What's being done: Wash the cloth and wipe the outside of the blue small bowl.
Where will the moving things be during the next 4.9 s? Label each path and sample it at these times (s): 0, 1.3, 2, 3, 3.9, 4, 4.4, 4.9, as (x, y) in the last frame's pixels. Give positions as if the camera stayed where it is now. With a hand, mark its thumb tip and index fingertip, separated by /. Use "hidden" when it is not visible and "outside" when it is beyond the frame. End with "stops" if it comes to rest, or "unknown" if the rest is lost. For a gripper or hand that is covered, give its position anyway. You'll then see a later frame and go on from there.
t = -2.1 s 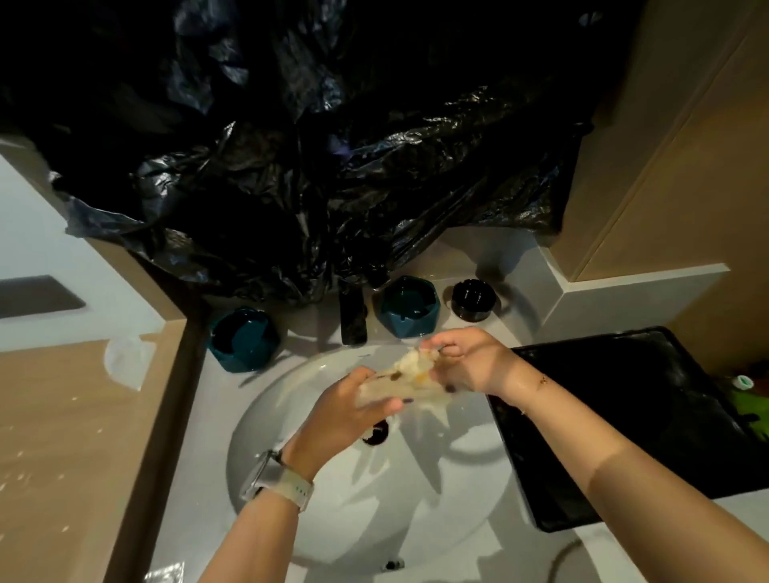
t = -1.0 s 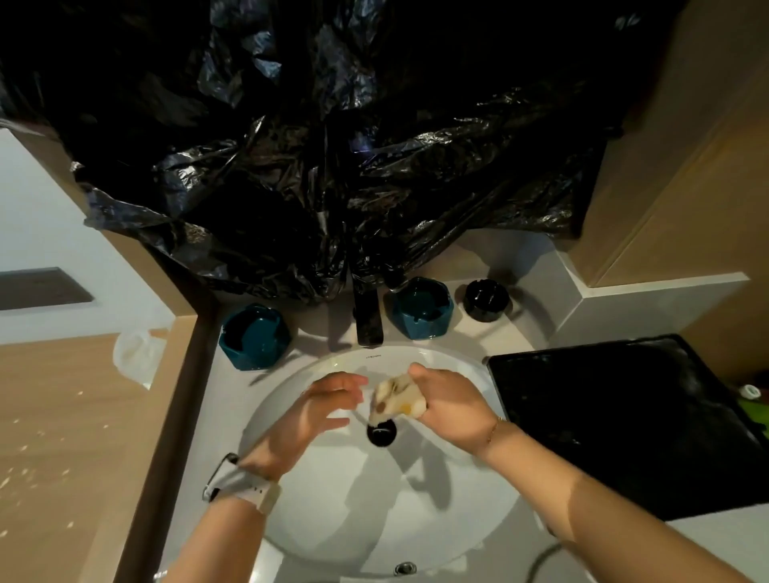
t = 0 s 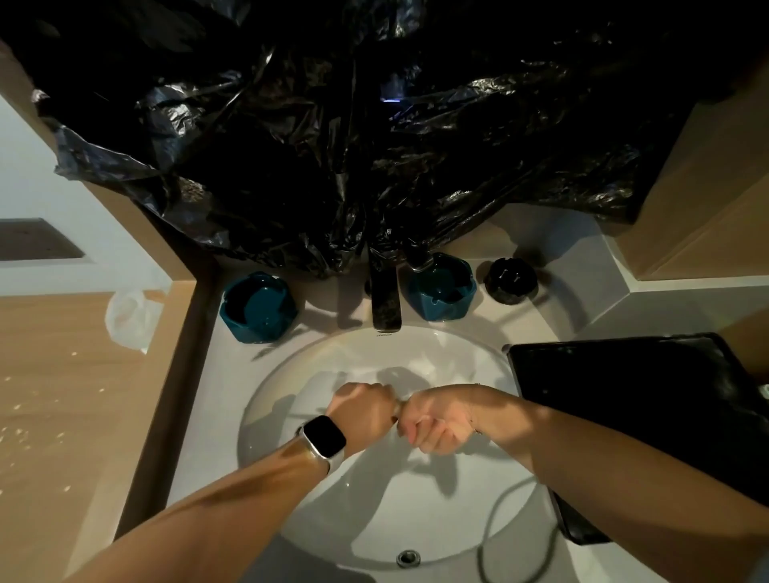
cream polka-dot cloth: (398, 412) (394, 440) (408, 439) (421, 473) (379, 418) (384, 410) (402, 418) (465, 443)
teal hexagonal bowl: (258, 308) (258, 308) (258, 308) (258, 308) (258, 308) (258, 308) (265, 318) (359, 410)
left hand: (391, 400)/(383, 400) (379, 430)/(375, 435) (402, 430)/(400, 437) (353, 424)/(376, 419) (245, 321)/(224, 337) (245, 308)/(221, 327) (257, 330)/(242, 337) (357, 412)/(336, 375)
right hand: (412, 437)/(421, 421) (408, 465)/(422, 448) (423, 446)/(424, 435) (473, 409)/(482, 450) (425, 372)/(387, 388) (423, 371)/(388, 380) (433, 376)/(397, 388) (509, 412)/(462, 411)

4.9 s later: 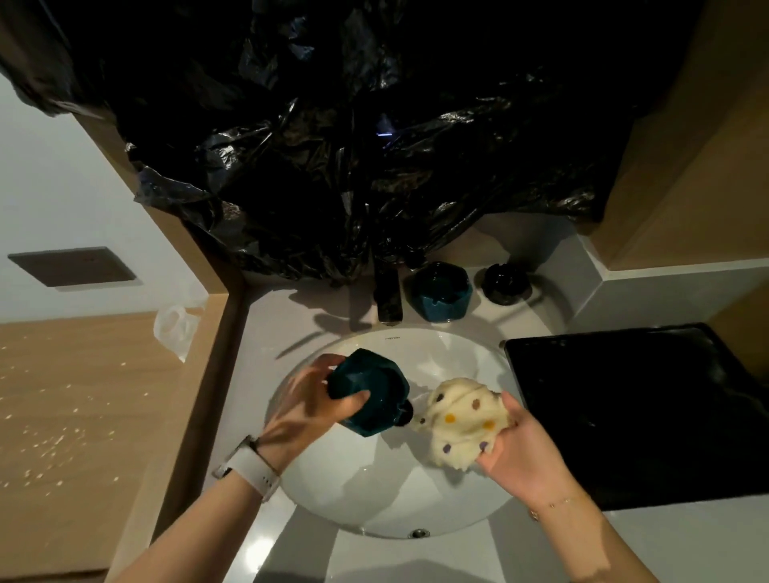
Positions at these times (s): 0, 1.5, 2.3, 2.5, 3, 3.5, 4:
cream polka-dot cloth: (464, 421) (437, 396) (443, 405) (447, 411) (457, 423) (468, 412) (449, 425)
teal hexagonal bowl: (368, 392) (411, 390) (422, 392) (438, 388) (439, 399) (438, 416) (430, 391)
left hand: (366, 391)/(348, 363) (421, 361)/(419, 385) (401, 352)/(457, 376) (424, 358)/(468, 384) (431, 367)/(476, 396) (411, 360)/(453, 367) (413, 375)/(436, 362)
right hand: (501, 390)/(459, 393) (405, 425)/(415, 411) (427, 438)/(419, 395) (427, 409)/(426, 400) (426, 417)/(423, 404) (440, 387)/(429, 392) (432, 389)/(416, 391)

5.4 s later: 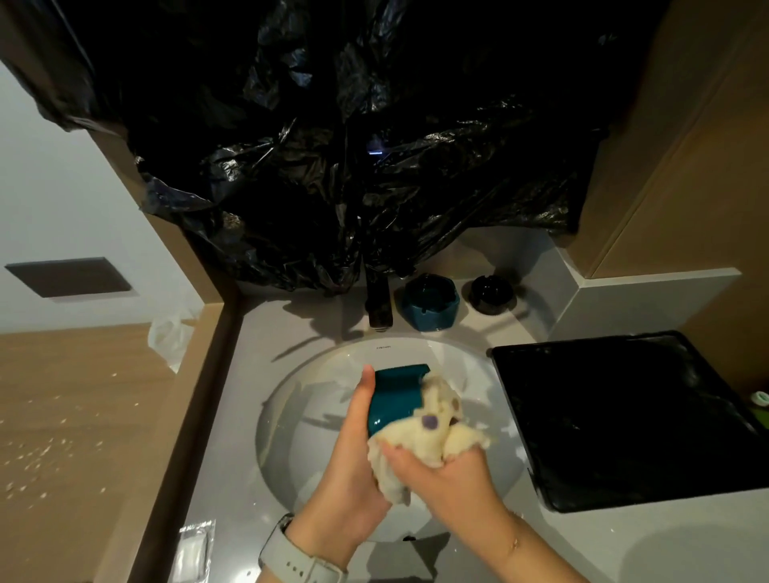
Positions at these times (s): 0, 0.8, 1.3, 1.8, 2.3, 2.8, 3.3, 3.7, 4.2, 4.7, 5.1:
cream polka-dot cloth: (423, 435) (420, 443) (422, 400) (447, 433) (435, 434) (426, 438) (419, 431) (433, 434) (430, 428) (444, 412) (422, 435)
teal hexagonal bowl: (399, 403) (403, 406) (398, 366) (410, 393) (418, 394) (412, 395) (404, 397) (410, 393) (398, 399) (405, 412) (403, 415)
left hand: (376, 371)/(435, 391) (388, 377)/(427, 375) (365, 343)/(391, 317) (426, 393)/(407, 355) (398, 372)/(444, 388) (391, 373)/(444, 399) (378, 364)/(432, 379) (403, 381)/(427, 365) (406, 391)/(402, 383) (428, 414)/(401, 353) (363, 386)/(389, 385)
right hand: (379, 444)/(379, 430) (372, 454)/(379, 433) (403, 365)/(395, 379) (426, 397)/(402, 385) (409, 412)/(401, 405) (400, 418)/(388, 432) (388, 421)/(384, 410) (416, 394)/(405, 402) (410, 386)/(400, 393) (418, 369)/(404, 381) (391, 399)/(398, 397)

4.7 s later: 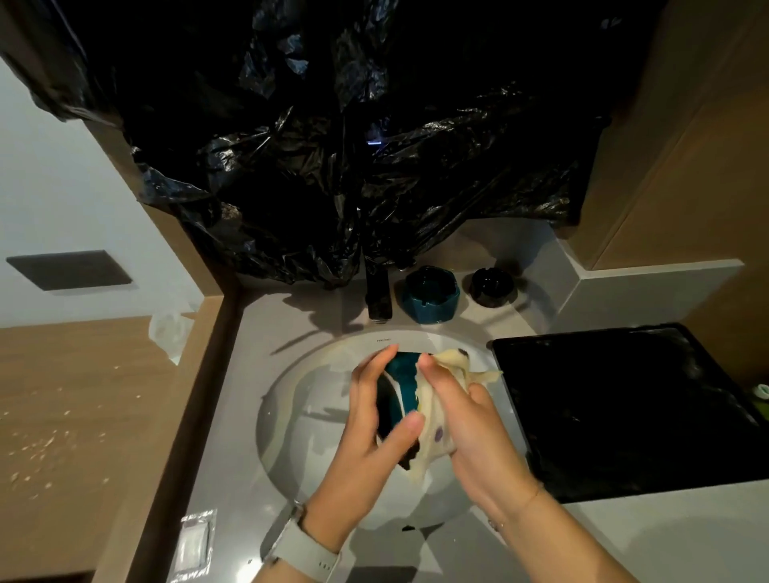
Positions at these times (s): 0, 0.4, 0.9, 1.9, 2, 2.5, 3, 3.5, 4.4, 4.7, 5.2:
cream polka-dot cloth: (442, 403) (419, 425) (433, 412) (443, 435) (434, 433) (452, 437) (472, 434) (479, 415) (470, 374) (466, 402) (450, 404)
teal hexagonal bowl: (402, 403) (402, 406) (405, 403) (407, 427) (412, 426) (424, 420) (433, 410) (443, 406) (439, 416) (446, 431) (426, 413)
left hand: (425, 404)/(399, 344) (362, 377)/(387, 376) (395, 359)/(423, 370) (406, 380)/(440, 418) (406, 379)/(446, 416) (414, 368)/(447, 402) (419, 360)/(456, 389) (433, 358)/(472, 386) (422, 364)/(450, 387) (435, 372)/(461, 397) (410, 362)/(443, 386)
right hand: (416, 360)/(402, 371) (388, 389)/(395, 387) (415, 377)/(399, 395) (422, 451)/(426, 464) (413, 448)/(407, 455) (429, 441)/(445, 476) (448, 426)/(455, 459) (465, 418)/(456, 428) (474, 404)/(460, 396) (443, 413)/(457, 389) (428, 404)/(428, 394)

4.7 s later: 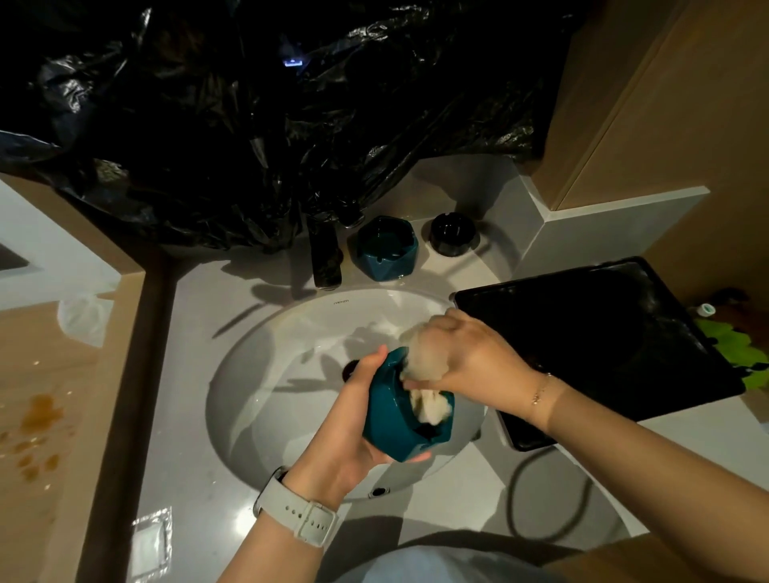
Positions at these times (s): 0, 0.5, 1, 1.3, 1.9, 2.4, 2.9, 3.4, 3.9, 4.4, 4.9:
cream polka-dot cloth: (427, 370) (409, 376) (391, 373) (398, 384) (389, 402) (395, 410) (394, 391) (390, 418) (395, 393) (406, 379) (442, 387)
teal hexagonal bowl: (405, 406) (383, 390) (368, 391) (382, 402) (366, 408) (362, 383) (373, 397) (377, 365) (377, 391) (381, 374) (415, 404)
left hand: (389, 345)/(421, 367) (362, 336)/(400, 357) (353, 337)/(387, 359) (366, 344)/(398, 365) (377, 359)/(372, 357) (354, 343)/(349, 334) (375, 372)/(356, 353) (369, 332)/(358, 317) (377, 352)/(366, 335) (386, 368)/(356, 326) (401, 416)/(398, 397)
right hand: (401, 388)/(417, 356) (385, 379)/(385, 366) (390, 363)/(390, 358) (410, 376)/(405, 371) (402, 387)/(396, 387) (385, 381)/(384, 398) (386, 369)/(391, 374) (378, 387)/(372, 385) (404, 380)/(399, 381) (406, 374)/(398, 377) (409, 385)/(420, 388)

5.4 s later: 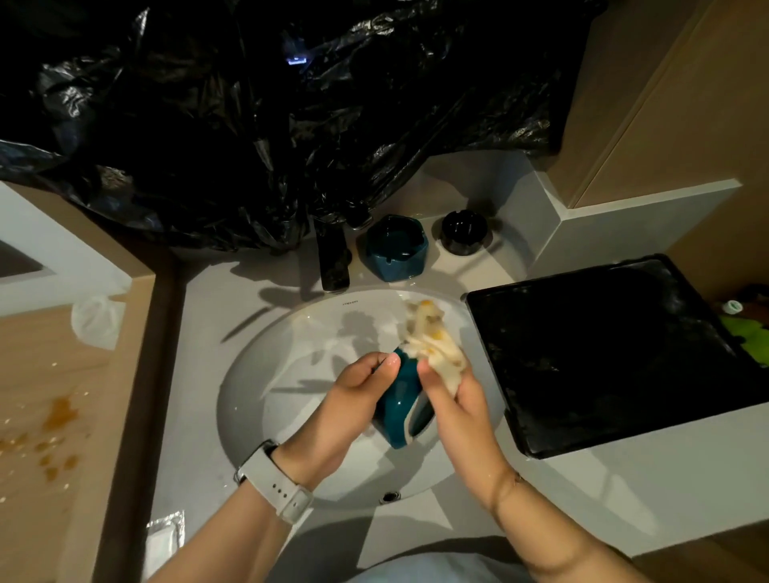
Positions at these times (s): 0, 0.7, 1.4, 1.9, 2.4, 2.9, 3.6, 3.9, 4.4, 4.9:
cream polka-dot cloth: (431, 345) (399, 363) (416, 379) (441, 367) (364, 358) (357, 377) (375, 367) (401, 368) (407, 326) (406, 341)
teal hexagonal bowl: (402, 398) (394, 408) (378, 389) (364, 403) (380, 432) (379, 446) (377, 383) (367, 368) (413, 408) (388, 410)
left hand: (400, 353)/(411, 378) (369, 358)/(409, 380) (348, 351)/(379, 363) (321, 357)/(354, 367) (345, 381)/(378, 392) (356, 385)/(384, 403) (348, 344)/(382, 348) (328, 333)/(362, 337) (382, 349)/(410, 367) (361, 358)/(385, 364)
right hand: (420, 358)/(415, 339) (398, 386)/(399, 374) (420, 386)/(417, 385) (433, 378)/(429, 379) (376, 364)/(362, 363) (365, 391)/(350, 379) (381, 399)/(375, 356) (414, 409)/(406, 374) (432, 332)/(407, 330) (422, 357)/(400, 340)

